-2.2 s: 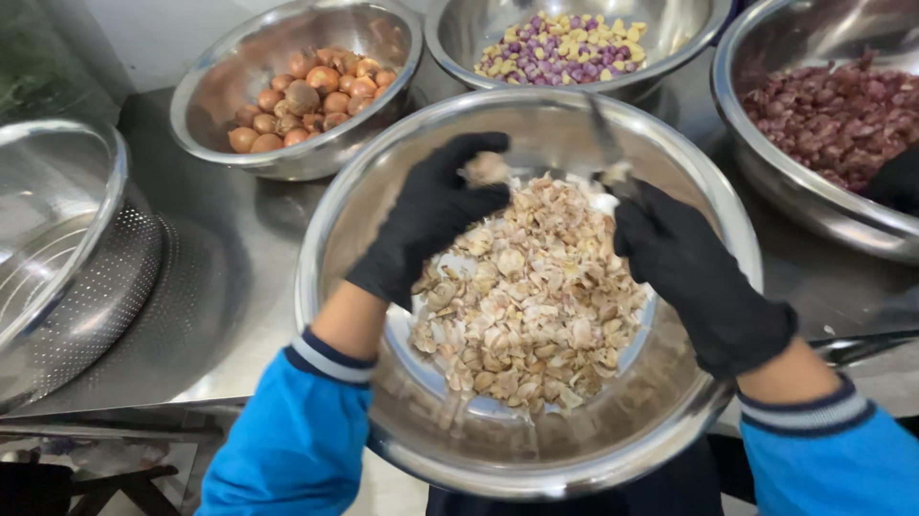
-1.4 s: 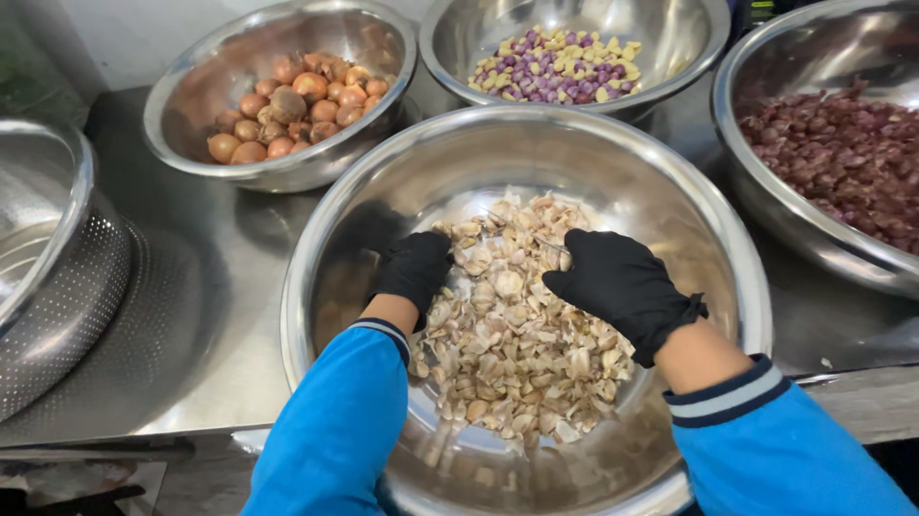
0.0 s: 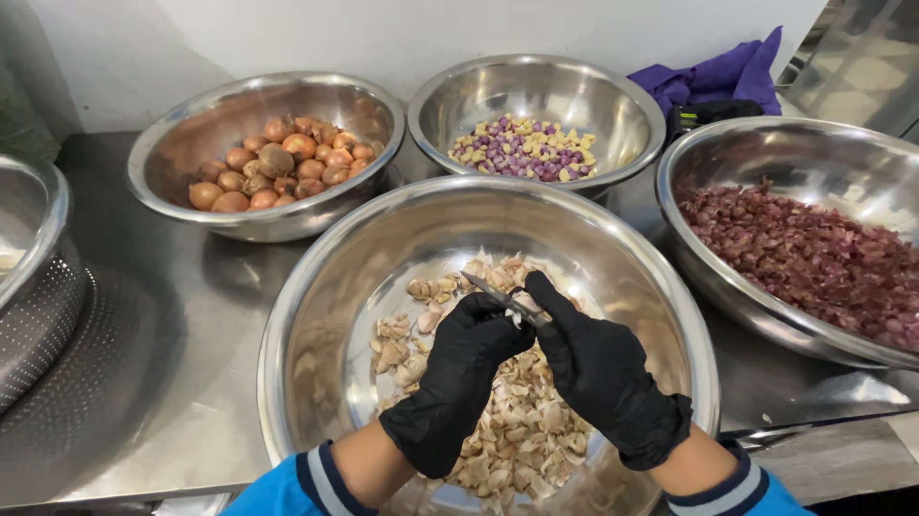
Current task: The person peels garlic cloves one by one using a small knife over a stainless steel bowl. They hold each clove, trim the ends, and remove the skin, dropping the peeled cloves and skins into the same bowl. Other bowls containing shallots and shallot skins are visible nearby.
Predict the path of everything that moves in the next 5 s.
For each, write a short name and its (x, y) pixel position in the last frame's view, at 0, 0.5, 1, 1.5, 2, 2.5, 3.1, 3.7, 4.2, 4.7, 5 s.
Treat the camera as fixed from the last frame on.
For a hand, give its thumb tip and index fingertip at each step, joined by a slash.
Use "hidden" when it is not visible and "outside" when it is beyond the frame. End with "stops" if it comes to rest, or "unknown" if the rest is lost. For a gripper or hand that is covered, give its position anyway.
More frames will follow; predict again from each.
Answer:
small paring knife: (508, 301) (521, 276) (537, 266) (579, 245) (592, 237) (513, 295) (507, 296) (574, 244) (613, 266) (541, 291) (495, 306)
garlic clove: (523, 302) (536, 314) (533, 310) (531, 299) (524, 292) (515, 284) (524, 300) (487, 266) (601, 318) hidden hidden
left hand: (512, 320)/(512, 307) (537, 333)/(526, 317) (525, 302)/(529, 288) (518, 297)/(538, 285) (518, 304)/(527, 272) (511, 296)/(514, 269) (523, 313)/(528, 297) (486, 280)/(492, 241) (425, 280)/(419, 269) (471, 308)/(464, 294) (514, 329)/(521, 310)
right hand: (541, 330)/(535, 281) (555, 317)/(550, 295) (557, 311)/(545, 310) (592, 283)/(571, 302) (604, 276)/(589, 293) (544, 323)/(539, 271) (534, 321)/(531, 283) (597, 294)/(579, 291) (618, 307)/(587, 290) (556, 320)/(548, 277) (527, 333)/(522, 274)

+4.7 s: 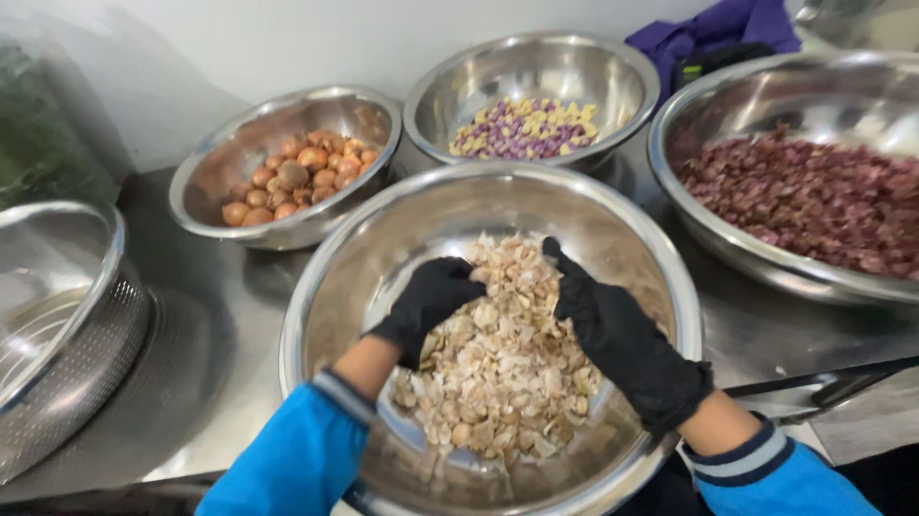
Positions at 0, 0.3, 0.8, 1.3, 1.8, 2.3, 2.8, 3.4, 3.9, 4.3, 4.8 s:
small paring knife: (540, 265) (497, 285) (525, 295) (561, 251) (560, 260) (558, 266) (557, 263) (519, 289) (558, 248) hidden hidden
garlic clove: hidden (511, 293) (546, 312) (552, 292) (542, 302) (513, 276) (504, 272) (529, 279) (537, 275) (541, 284) (539, 269)
left hand: (485, 291)/(479, 279) (520, 306)/(528, 287) (557, 327)/(561, 319) (538, 295)/(547, 278) (550, 314)/(559, 290) (520, 291)/(534, 258) (489, 270)/(515, 241) (522, 291)/(534, 254) (527, 279)/(540, 257) (536, 301)/(539, 270) (535, 278)/(542, 250)
right hand: (559, 293)/(549, 251) (530, 307)/(519, 251) (560, 317)/(550, 282) (579, 292)/(581, 279) (586, 292)/(585, 280) (573, 294)/(564, 250) (576, 284)/(577, 270) (551, 315)/(545, 261) (573, 301)/(567, 259) (566, 306)/(556, 266) (571, 307)/(567, 265)

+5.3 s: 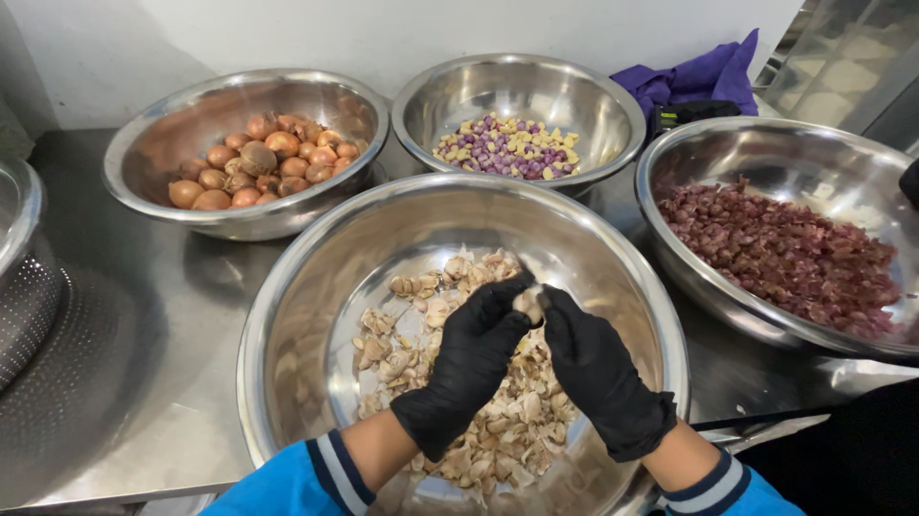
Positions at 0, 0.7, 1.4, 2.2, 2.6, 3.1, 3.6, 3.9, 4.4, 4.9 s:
small paring knife: hidden hidden hidden (508, 309) (528, 296) (547, 279) (514, 296) (547, 275) (510, 298) (526, 298)
garlic clove: (528, 302) (513, 290) (539, 315) (521, 299) (520, 302) (512, 293) (525, 321) (527, 303) (519, 299) (516, 305)
left hand: (529, 319)/(531, 287) (510, 311)/(520, 274) (531, 330)/(536, 310) (513, 313)/(519, 276) (521, 321)/(523, 288) (509, 308)/(519, 273) (531, 325)/(533, 303) (525, 315)/(534, 290) (516, 313)/(517, 290) (516, 318)/(516, 296)
right hand: (547, 319)/(542, 292) (558, 322)/(552, 279) (559, 323)/(552, 289) (540, 336)/(535, 275) (546, 327)/(533, 280) (558, 318)/(558, 274) (546, 330)/(537, 293) (560, 323)/(561, 291) (538, 327)/(531, 285) (541, 327)/(533, 285)

